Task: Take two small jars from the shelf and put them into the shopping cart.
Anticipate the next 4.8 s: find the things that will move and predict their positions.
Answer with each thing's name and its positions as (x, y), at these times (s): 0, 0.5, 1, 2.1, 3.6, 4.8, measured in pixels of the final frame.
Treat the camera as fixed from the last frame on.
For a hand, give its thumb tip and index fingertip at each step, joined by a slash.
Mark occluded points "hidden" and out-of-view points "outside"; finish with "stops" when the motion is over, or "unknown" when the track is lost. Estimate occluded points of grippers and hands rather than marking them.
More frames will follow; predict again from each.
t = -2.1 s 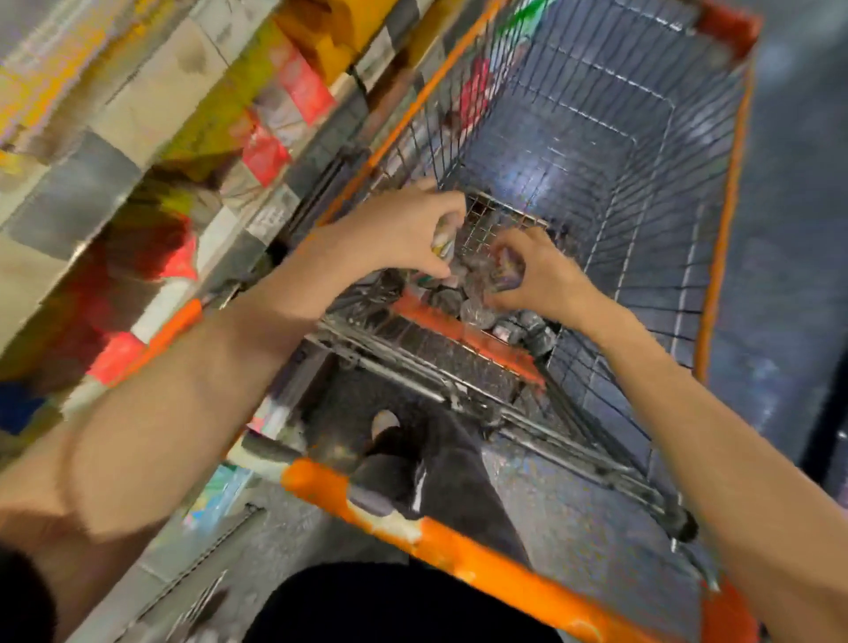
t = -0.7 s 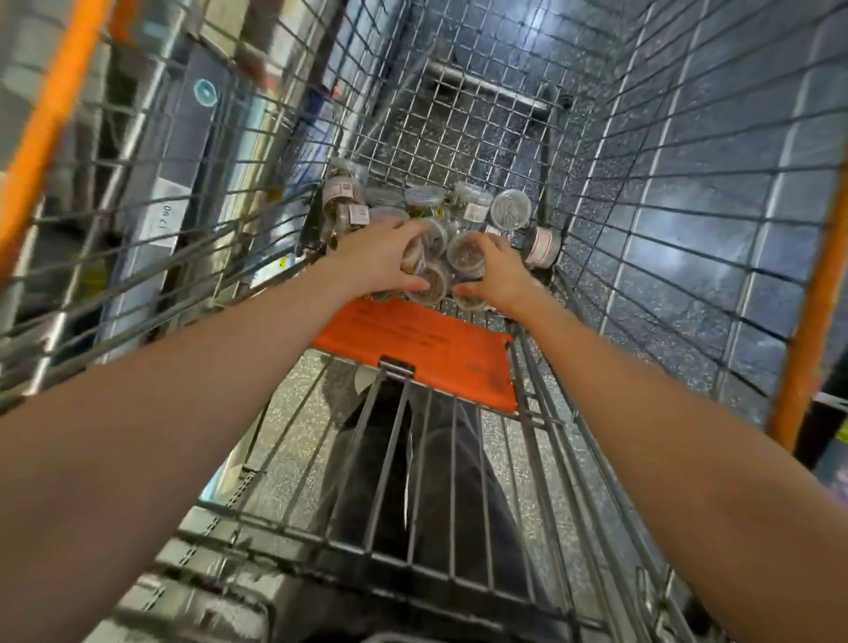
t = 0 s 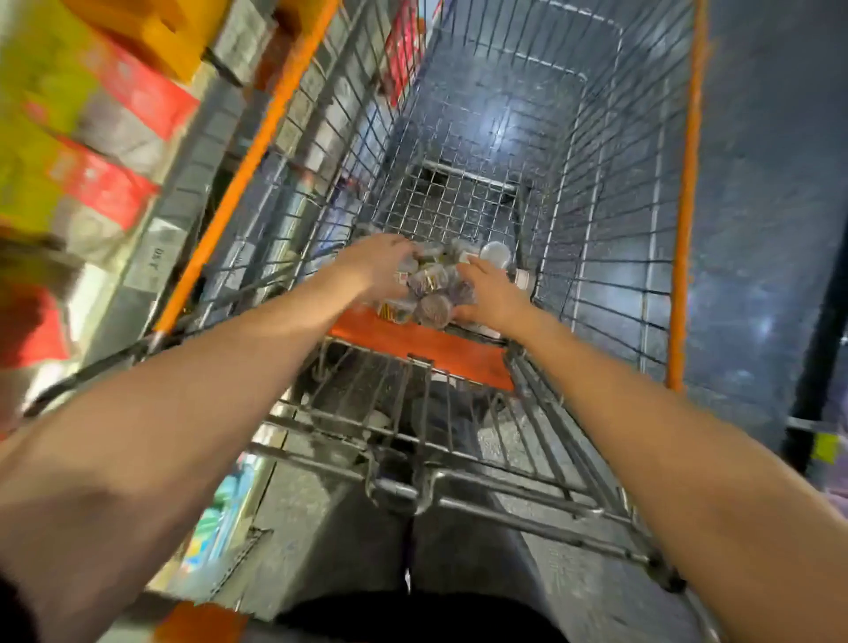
small clear jar with reddish clips: (460, 286) (468, 304) (468, 304) hidden hidden hidden
left hand: (412, 293)/(421, 244) (322, 234)/(373, 203) (272, 295)/(241, 173) unknown
right hand: (444, 316)/(454, 267) (419, 288)/(428, 203) (324, 308)/(275, 165) unknown

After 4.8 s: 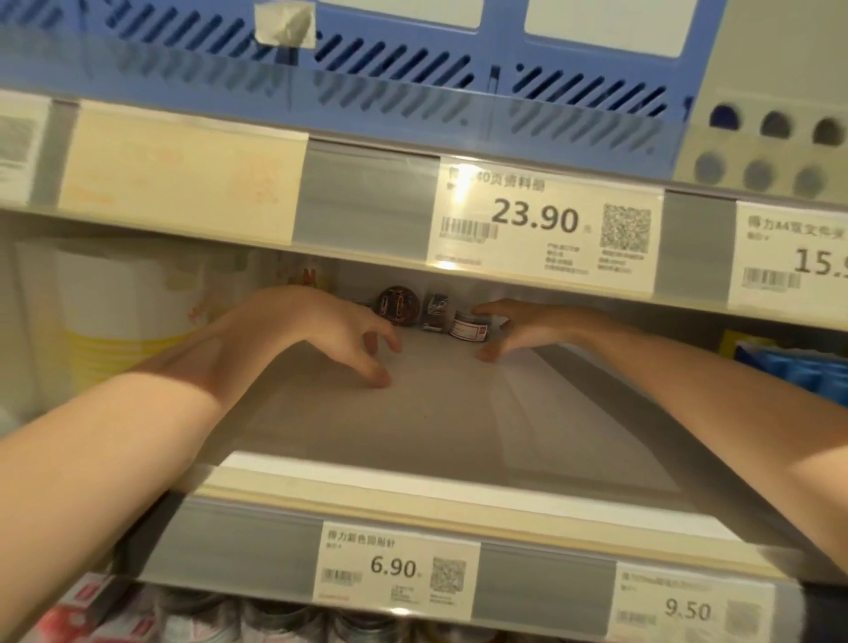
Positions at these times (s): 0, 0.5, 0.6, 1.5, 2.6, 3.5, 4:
small clear jar of paper clips with red-white label: (469, 325) (455, 347) (450, 354) (383, 365) (372, 367) (397, 375) (409, 381)
small clear jar of colored paper clips: (436, 312) (436, 312) (436, 312) (436, 312) (436, 311) (490, 358) (463, 342)
left hand: (394, 381)/(402, 348) (399, 369)/(411, 333) (399, 370)/(413, 331) (376, 387)/(382, 335) (367, 387)/(380, 340) (396, 397)/(411, 348) (392, 396)/(398, 349)
right hand: (475, 354)/(472, 303) (481, 389)/(457, 329) (479, 403)/(450, 336) (465, 383)/(437, 318) (452, 321)/(439, 286) (499, 375)/(476, 330) (462, 336)/(443, 310)

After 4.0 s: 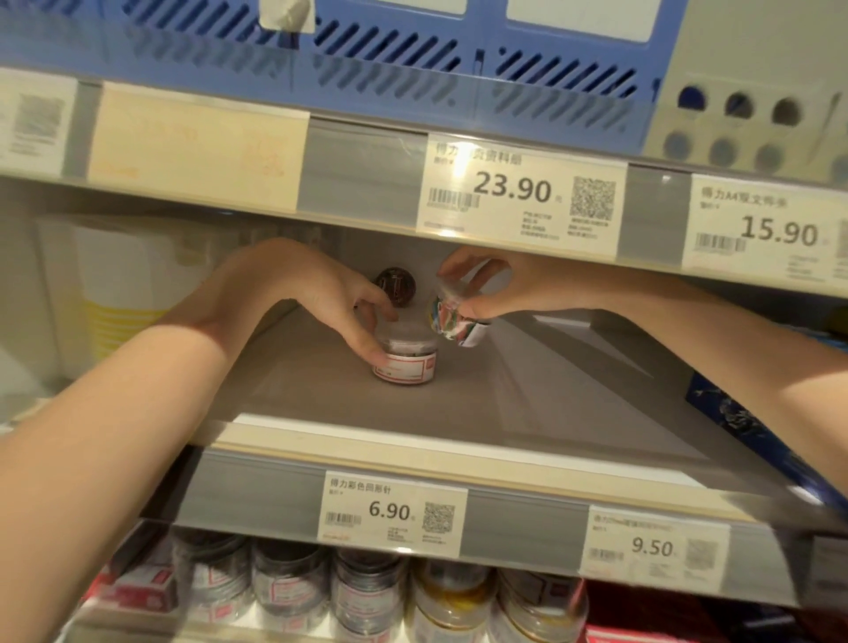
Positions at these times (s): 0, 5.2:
right hand: (456, 311)/(437, 287) (364, 310)/(350, 273)

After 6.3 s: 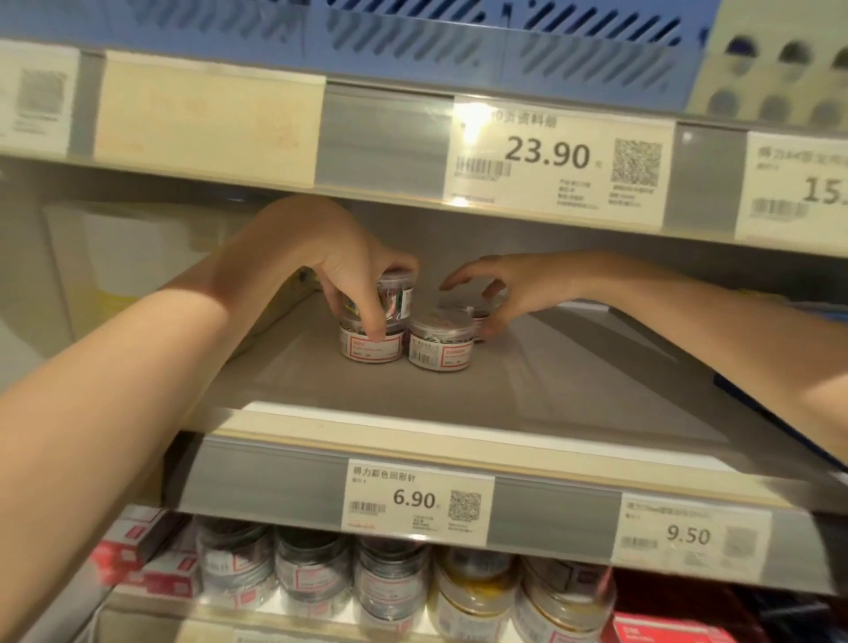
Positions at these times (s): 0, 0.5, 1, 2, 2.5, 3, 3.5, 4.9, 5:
small clear jar of paper clips with red-white label: (372, 342) (358, 333) (358, 333) (364, 341) (368, 360) (491, 503) outside outside outside
small clear jar of colored paper clips: (386, 298) (368, 291) (367, 291) (379, 296) (374, 315) (461, 406) outside outside outside
small clear jar of paper clips with barcode label: (441, 341) (441, 341) (441, 341) (446, 343) (482, 344) (567, 419) outside outside outside
small clear jar of paper clips with white label: (468, 316) (464, 278) (446, 298) (446, 299) (519, 313) (695, 413) outside outside outside
left hand: (379, 353)/(408, 313) (377, 337)/(399, 289) (369, 330)/(393, 284) (383, 349)/(401, 293) (404, 372)/(388, 306) (499, 558)/(506, 362) outside outside outside
right hand: (475, 342)/(439, 294) (470, 317)/(433, 274) (451, 322)/(411, 279) (433, 355)/(426, 289) (475, 372)/(504, 300) (588, 502)/(655, 352) outside outside outside

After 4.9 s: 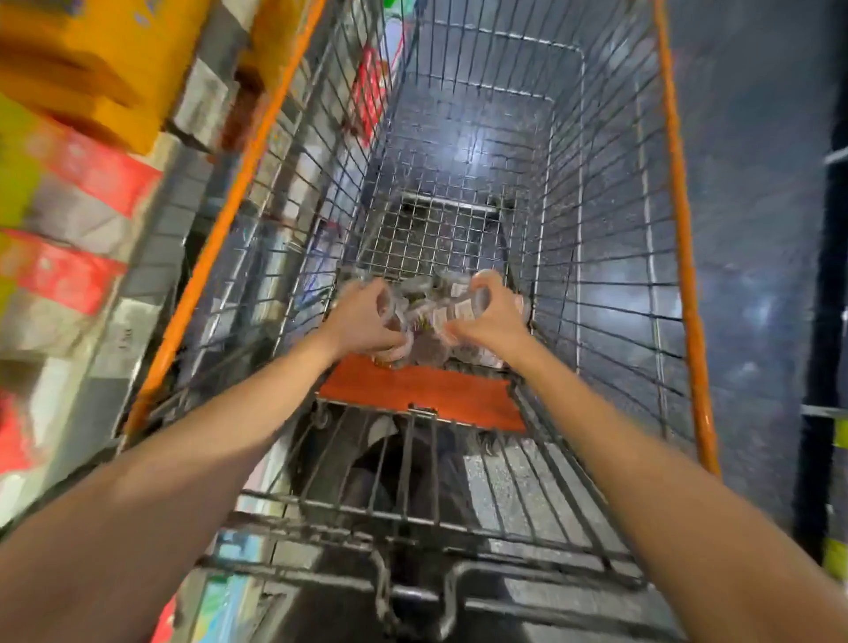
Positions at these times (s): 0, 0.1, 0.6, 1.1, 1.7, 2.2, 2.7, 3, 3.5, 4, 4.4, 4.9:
small clear jar of paper clips with barcode label: (447, 322) (447, 333) (454, 340) (457, 326) (462, 326) hidden hidden hidden hidden hidden hidden hidden
small clear jar of paper clips with white label: (470, 306) (470, 315) (476, 328) (481, 311) (479, 305) hidden hidden hidden hidden hidden hidden hidden
small clear jar of pastel clips: hidden hidden hidden hidden hidden hidden hidden hidden (435, 338) (442, 338) (450, 321) (443, 318)
small clear jar of green and blue clips: hidden hidden hidden hidden hidden hidden hidden hidden (371, 256) (362, 238) stops
small clear jar of silver clips: hidden hidden hidden hidden hidden hidden hidden hidden (458, 258) (455, 232) stops
left hand: (407, 342)/(394, 311) (407, 344)/(394, 316) (406, 317)/(385, 279) (416, 341)/(396, 279) (427, 361)/(422, 293) (426, 326)/(419, 272) (425, 321)/(424, 283) (390, 357)/(405, 301) (388, 268)/(377, 236) (418, 334)/(422, 273) (410, 290)/(397, 253) (414, 323)/(421, 280)
right hand: (446, 327)/(466, 289) (444, 335)/(468, 299) (444, 336)/(473, 314) (441, 332)/(500, 292) (438, 339)/(489, 285) (439, 295)/(483, 237) (424, 360)/(447, 288) (423, 352)/(446, 281) (461, 261)/(479, 240) (436, 336)/(452, 281) (466, 318)/(483, 272) (440, 335)/(449, 295)

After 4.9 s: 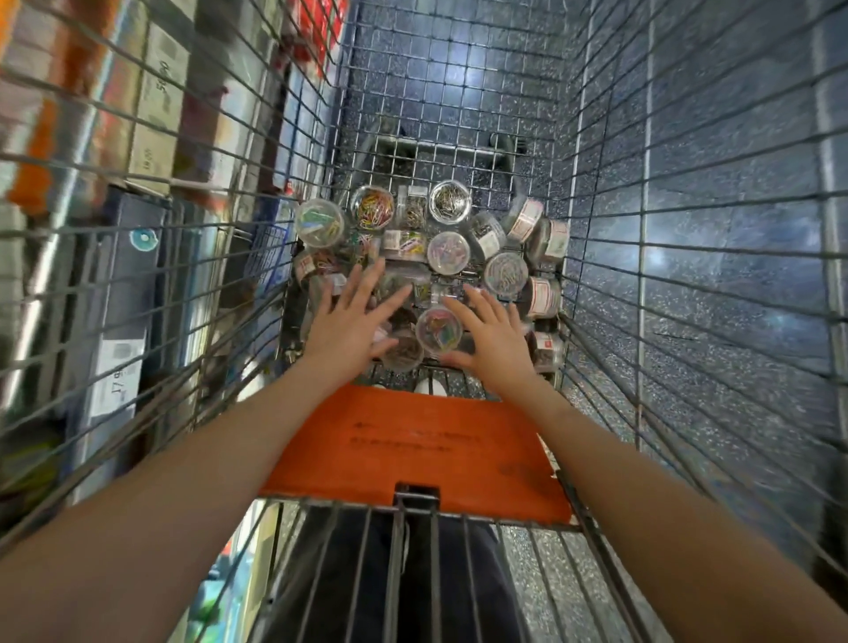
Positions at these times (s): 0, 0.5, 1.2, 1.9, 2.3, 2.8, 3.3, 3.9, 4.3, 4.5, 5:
small clear jar of metal clips: (401, 350) (401, 350) (401, 350) (397, 347) (428, 327) (405, 347) (356, 341) (333, 343) stops
small clear jar of pastel clips: (439, 329) (457, 256) (463, 264) stops
left hand: (400, 337)/(404, 278) (378, 316)/(368, 256) (353, 312)/(338, 265) (323, 351)/(340, 331) (358, 352)/(370, 317) (419, 389)/(407, 312) (368, 372)/(357, 312) (364, 361)/(330, 327) (349, 357)/(319, 322) (346, 357)/(330, 314) (360, 369)/(332, 308)
right hand: (437, 350)/(446, 293) (460, 297)/(486, 254) (443, 355)/(448, 311) (402, 367)/(392, 318) (418, 353)/(429, 301) (398, 375)/(413, 313) (398, 381)/(395, 312) (357, 338)/(365, 279) (350, 329)/(370, 281) (348, 329)/(369, 276) (356, 335)/(377, 287)

